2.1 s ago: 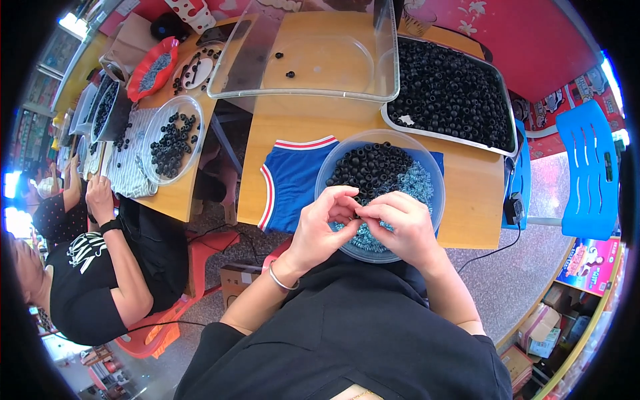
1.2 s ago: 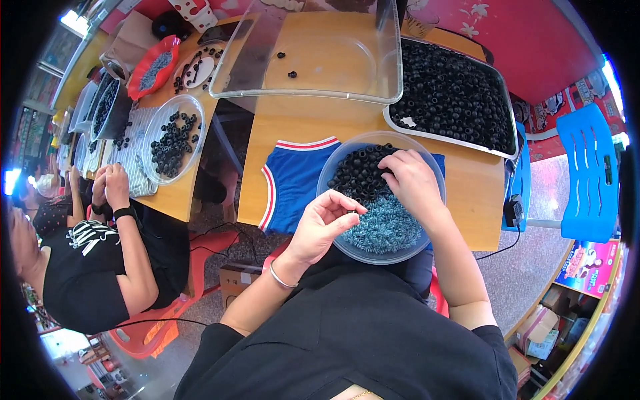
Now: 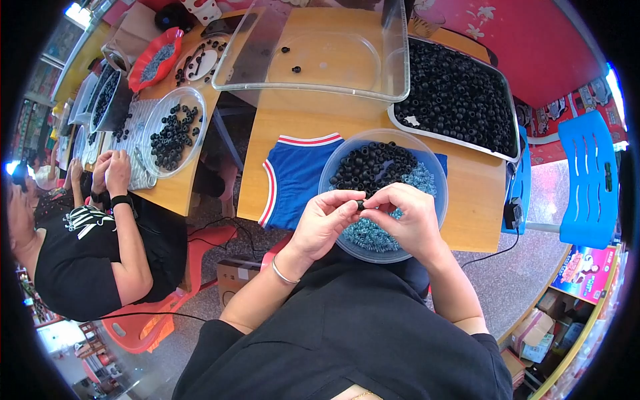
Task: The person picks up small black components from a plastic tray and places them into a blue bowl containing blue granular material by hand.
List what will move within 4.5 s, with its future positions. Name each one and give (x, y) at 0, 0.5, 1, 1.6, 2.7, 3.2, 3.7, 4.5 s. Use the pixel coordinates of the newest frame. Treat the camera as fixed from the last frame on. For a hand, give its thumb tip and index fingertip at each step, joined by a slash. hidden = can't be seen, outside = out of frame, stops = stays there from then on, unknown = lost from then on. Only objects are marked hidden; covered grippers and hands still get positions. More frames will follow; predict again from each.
small black plastic wheel: (360, 205) (361, 215) (360, 230) (385, 218) (347, 73) stops
left hand: (353, 201)/(363, 190) (358, 209)/(363, 188) (359, 223)/(364, 197) (388, 217)/(393, 187) (359, 178)/(371, 169) (339, 187)/(350, 181) (332, 185)/(343, 178) (332, 184)/(337, 176)
right hand: (369, 211)/(376, 202) (364, 226)/(365, 207) (361, 239)/(362, 221) (380, 227)/(383, 208) (407, 190)/(404, 185) (389, 199)/(387, 195) (371, 206)/(373, 201) (355, 198)/(358, 195)

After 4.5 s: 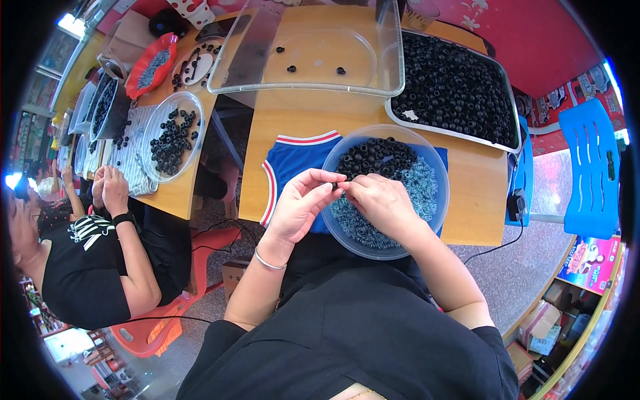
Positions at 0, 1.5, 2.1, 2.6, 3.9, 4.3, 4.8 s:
small black plastic wheel: (335, 186) (348, 192) (356, 192) (357, 197) (363, 197) (363, 202) (361, 222)
left hand: (331, 182)/(336, 174) (340, 186)/(344, 177) (351, 187)/(358, 181) (352, 192)/(360, 184) (356, 195)/(365, 182) (356, 197)/(364, 185) (361, 218)/(366, 174)
right hand: (355, 196)/(358, 192) (358, 194)/(361, 187) (365, 210)/(361, 194) (416, 166)/(412, 156) (370, 205)/(376, 194) (368, 209)/(377, 199) (361, 233)/(361, 212)

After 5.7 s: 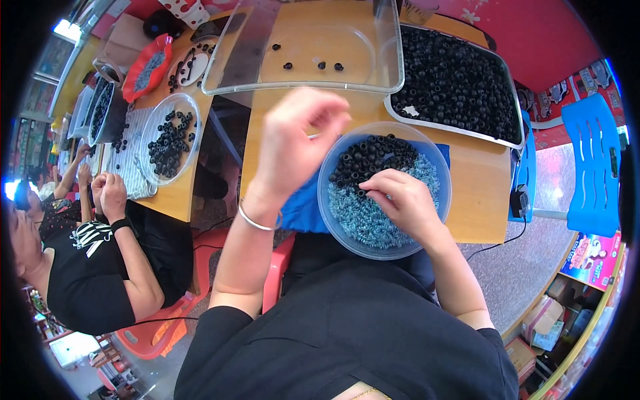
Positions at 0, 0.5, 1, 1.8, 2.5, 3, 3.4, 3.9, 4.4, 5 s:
small black plastic wheel: (322, 65) (339, 50) stops
left hand: (346, 119)/(344, 103) (342, 184)/(349, 175) (345, 181)/(351, 171) (358, 194)/(365, 181) (361, 197)/(364, 185) (356, 197)/(359, 187) (355, 196)/(362, 187) (355, 197)/(362, 188) (353, 190)/(366, 185) (357, 196)/(364, 186)
right hand: (376, 191)/(370, 179) (359, 201)/(357, 192) (365, 203)/(364, 197) (379, 198)/(377, 190) (374, 202)/(374, 189) (422, 153)/(420, 148) (430, 170)/(425, 163) (425, 164)/(421, 158) (417, 150)/(410, 143) (380, 204)/(382, 194)

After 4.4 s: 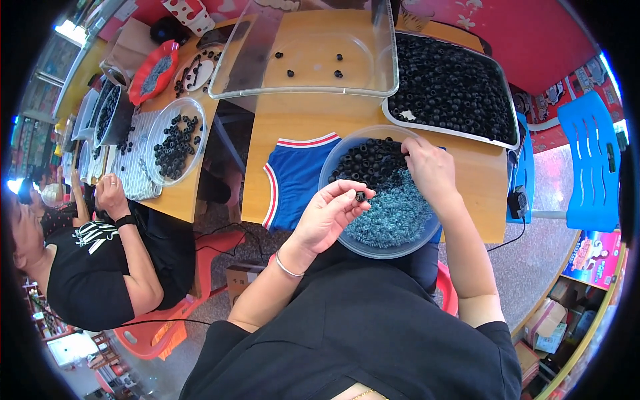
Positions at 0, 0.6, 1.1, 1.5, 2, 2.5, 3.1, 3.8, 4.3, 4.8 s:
small black plastic wheel: (360, 196) (367, 198) (368, 200) (367, 209) (367, 215) (323, 48) (290, 44) stops
small black plastic wheel: hidden hidden hidden hidden hidden hidden hidden hidden (372, 187) (384, 195)
left hand: (353, 189)/(365, 184) (356, 195)/(363, 185) (359, 196)/(366, 187) (359, 199)/(363, 181) (363, 207)/(366, 184) (327, 72)/(326, 60) (364, 199)/(366, 180) (372, 192)/(376, 179) (374, 197)/(378, 186) (386, 200)/(393, 183)
right hand: (415, 153)/(408, 145) (379, 202)/(381, 193) (374, 206)/(381, 197) (365, 222)/(365, 198) (363, 226)/(365, 205) (403, 179)/(401, 166) (384, 199)/(386, 191) (395, 196)/(393, 190) (402, 194)/(399, 187) (404, 194)/(404, 186)

